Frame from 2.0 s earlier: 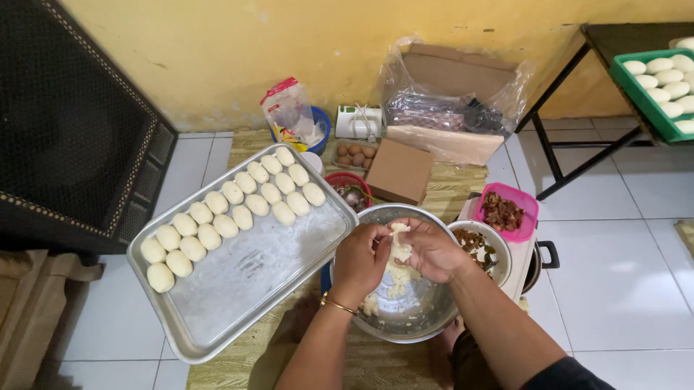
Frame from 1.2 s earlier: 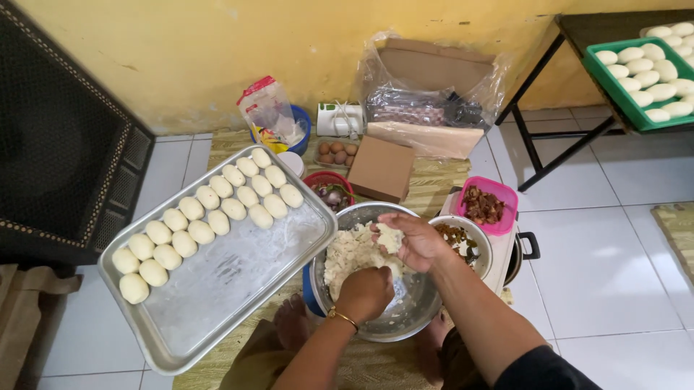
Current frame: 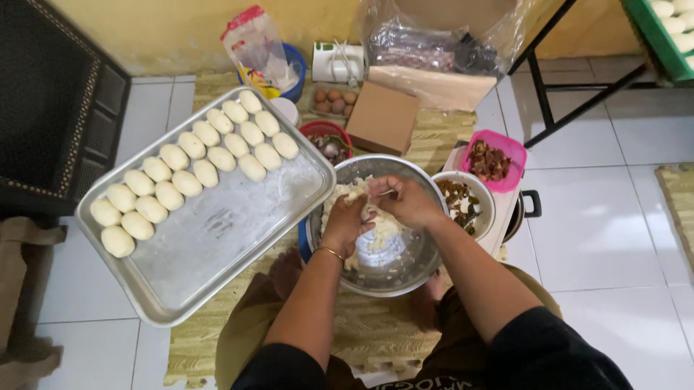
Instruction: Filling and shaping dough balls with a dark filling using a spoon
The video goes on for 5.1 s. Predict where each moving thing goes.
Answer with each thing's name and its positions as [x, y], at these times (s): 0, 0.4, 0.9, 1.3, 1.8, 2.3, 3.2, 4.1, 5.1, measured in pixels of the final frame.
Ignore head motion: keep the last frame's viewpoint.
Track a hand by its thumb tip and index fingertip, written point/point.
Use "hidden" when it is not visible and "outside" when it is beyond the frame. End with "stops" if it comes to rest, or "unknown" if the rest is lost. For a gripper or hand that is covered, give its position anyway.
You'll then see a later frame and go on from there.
piece of pale dough: [358, 197] [353, 196] [354, 194] [353, 193] [354, 193] [353, 192] [349, 194] [350, 192] [328, 218]
left hand: [365, 194]/[359, 196] [364, 192]/[354, 192] [364, 189]/[355, 189] [364, 187]/[355, 187] [365, 188]/[356, 188] [364, 189]/[354, 188] [359, 189]/[348, 190] [360, 187]/[349, 188] [342, 219]/[326, 216]
right hand: [380, 203]/[370, 185] [401, 240]/[406, 240] [376, 244]/[374, 237] [392, 270]/[390, 271] [384, 277]/[382, 279] [389, 253]/[397, 255] [366, 233]/[372, 234] [397, 221]/[411, 205] [387, 216]/[387, 204]

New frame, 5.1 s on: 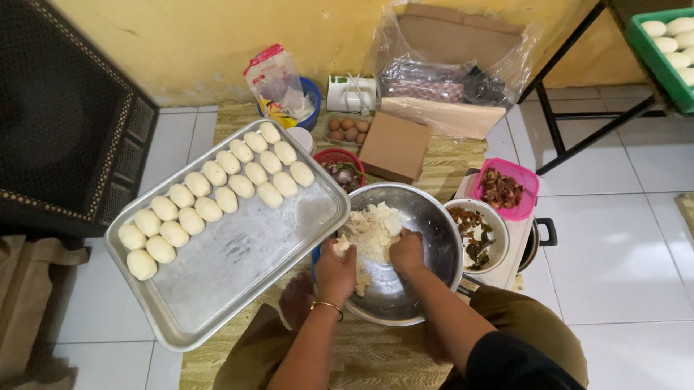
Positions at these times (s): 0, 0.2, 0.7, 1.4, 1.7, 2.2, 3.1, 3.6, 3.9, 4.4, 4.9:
piece of pale dough: [342, 246] [342, 248] [345, 246] [355, 248] [328, 219] [334, 216] [349, 218] [353, 222] [356, 222] [379, 221] [369, 222]
left hand: [355, 246]/[340, 244] [359, 249]/[343, 246] [360, 248]/[344, 245] [369, 251]/[355, 244] [338, 220]/[331, 213] [343, 214]/[335, 212] [350, 211]/[347, 208] [345, 209]/[348, 207] [350, 213]/[350, 206] [373, 204]/[369, 202] [357, 200]/[364, 196]
right hand: [399, 243]/[400, 231] [391, 237]/[394, 239] [411, 257]/[418, 248] [388, 258]/[383, 247] [361, 286]/[364, 284] [355, 283]/[355, 275] [376, 273]/[378, 273] [380, 260]/[382, 259] [383, 237]/[381, 229] [389, 219]/[381, 203] [391, 211]/[382, 202]

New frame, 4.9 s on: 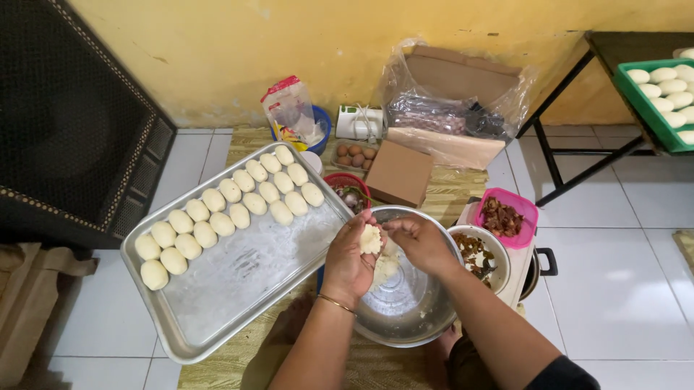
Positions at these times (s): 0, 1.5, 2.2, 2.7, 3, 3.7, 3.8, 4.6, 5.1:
piece of pale dough: [370, 239] [405, 227] [417, 237] [413, 238] [390, 245] [373, 243] [373, 242] [374, 249] [368, 251]
left hand: [360, 219]/[367, 215] [362, 219]/[371, 213] [367, 221]/[378, 216] [364, 220]/[376, 215] [354, 210]/[388, 209] [352, 208]/[388, 191] [357, 208]/[385, 190] [337, 215]/[380, 195] [320, 216]/[375, 188]
right hand: [391, 230]/[383, 222] [414, 209]/[394, 199] [411, 229]/[411, 213] [417, 205]/[408, 218] [393, 237]/[376, 229] [370, 304]/[373, 258] [367, 305]/[370, 260] [367, 332]/[365, 264] [363, 337]/[369, 280]

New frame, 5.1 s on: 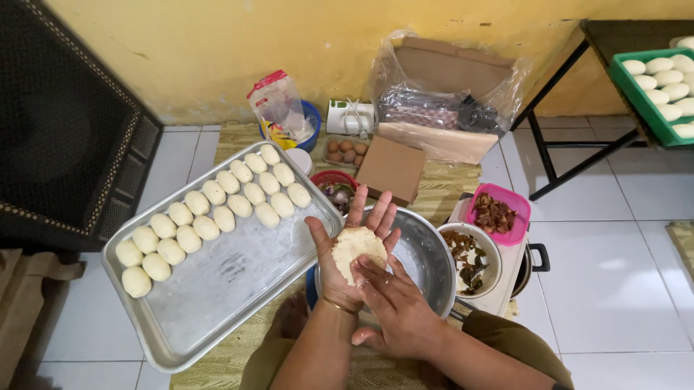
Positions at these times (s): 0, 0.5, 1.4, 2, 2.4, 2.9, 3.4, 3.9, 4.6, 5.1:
piece of pale dough: [359, 253] [356, 258] [371, 263] [365, 249] [369, 250] [375, 255] [382, 261] [383, 257] [407, 246] [409, 242]
metal spoon: [477, 271] [477, 271] [477, 271] [477, 271] [477, 271] [477, 271] [477, 271] [477, 271] [458, 263] [449, 255]
left hand: [309, 218]/[365, 189] [321, 215]/[373, 191] [374, 224]/[398, 198] [343, 210]/[378, 188] [335, 209]/[382, 183] [346, 209]/[396, 188] [380, 215]/[410, 195] [369, 211]/[408, 193] [390, 209]/[423, 197] [393, 206]/[424, 195]
right hand: [354, 343]/[359, 284] [365, 331]/[366, 270] [361, 341]/[371, 263] [350, 340]/[353, 270] [387, 332]/[385, 268] [400, 305]/[394, 251] [388, 288]/[401, 226] [402, 313]/[388, 252] [457, 254]/[450, 253] [433, 274]/[431, 273]

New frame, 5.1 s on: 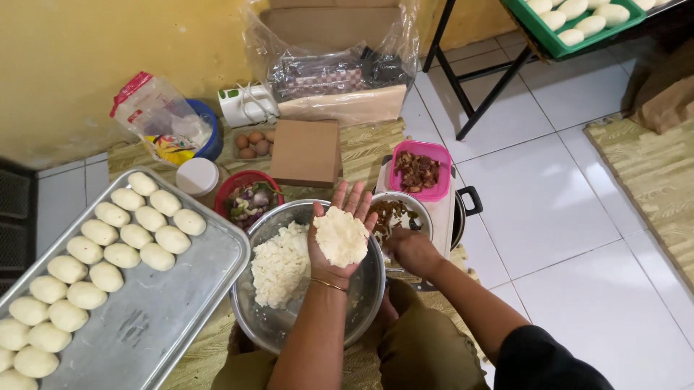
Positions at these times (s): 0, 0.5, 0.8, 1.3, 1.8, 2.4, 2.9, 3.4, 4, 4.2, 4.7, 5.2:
piece of pale dough: [340, 236] [343, 241] [342, 241] [341, 242] [340, 243] [340, 244] [356, 242] [372, 232] [355, 226] [352, 226] [352, 231] [341, 234]
metal spoon: [399, 226] [408, 224] [411, 226] [409, 223] [410, 217] [423, 219] [438, 220] [429, 220] [382, 248] [382, 246] [448, 211] [414, 226]
portion of dark filling: hidden hidden hidden hidden [387, 217] [391, 217] [406, 219] [386, 224] [353, 223] [352, 224] [352, 228] [343, 232]
left hand: [314, 203]/[344, 181] [316, 208]/[345, 186] [315, 208]/[342, 186] [313, 209]/[341, 186] [312, 210]/[341, 188] [313, 212]/[341, 190] [333, 211]/[358, 195] [349, 201]/[377, 180] [328, 193]/[351, 165] [328, 194]/[350, 165] [328, 195]/[351, 169] [318, 201]/[341, 175]
right hand: [387, 251]/[385, 250] [409, 220]/[410, 219] [415, 217]/[415, 218] [419, 211]/[420, 224] [424, 213]/[415, 212] [436, 215]/[425, 214] [464, 217]/[452, 215] [456, 213]/[441, 213] [400, 279]/[392, 267] [403, 271]/[392, 265] [483, 214]/[470, 214] [420, 217]/[421, 224]

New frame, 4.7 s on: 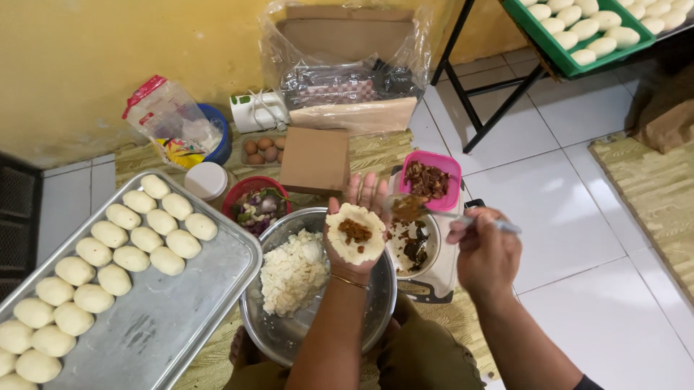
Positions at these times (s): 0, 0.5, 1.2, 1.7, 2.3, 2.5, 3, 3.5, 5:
metal spoon: [450, 216] [413, 231] [418, 226] [439, 220] [421, 223] [424, 222] [427, 221] [448, 215] [401, 243]
right hand: [485, 219]/[473, 219] [419, 222]/[419, 229] [435, 226]/[425, 222] [471, 214]/[458, 213] [447, 219]/[431, 221] [452, 214]/[435, 216] [452, 213]/[436, 215] [478, 209]/[468, 208] [385, 261]/[394, 259]

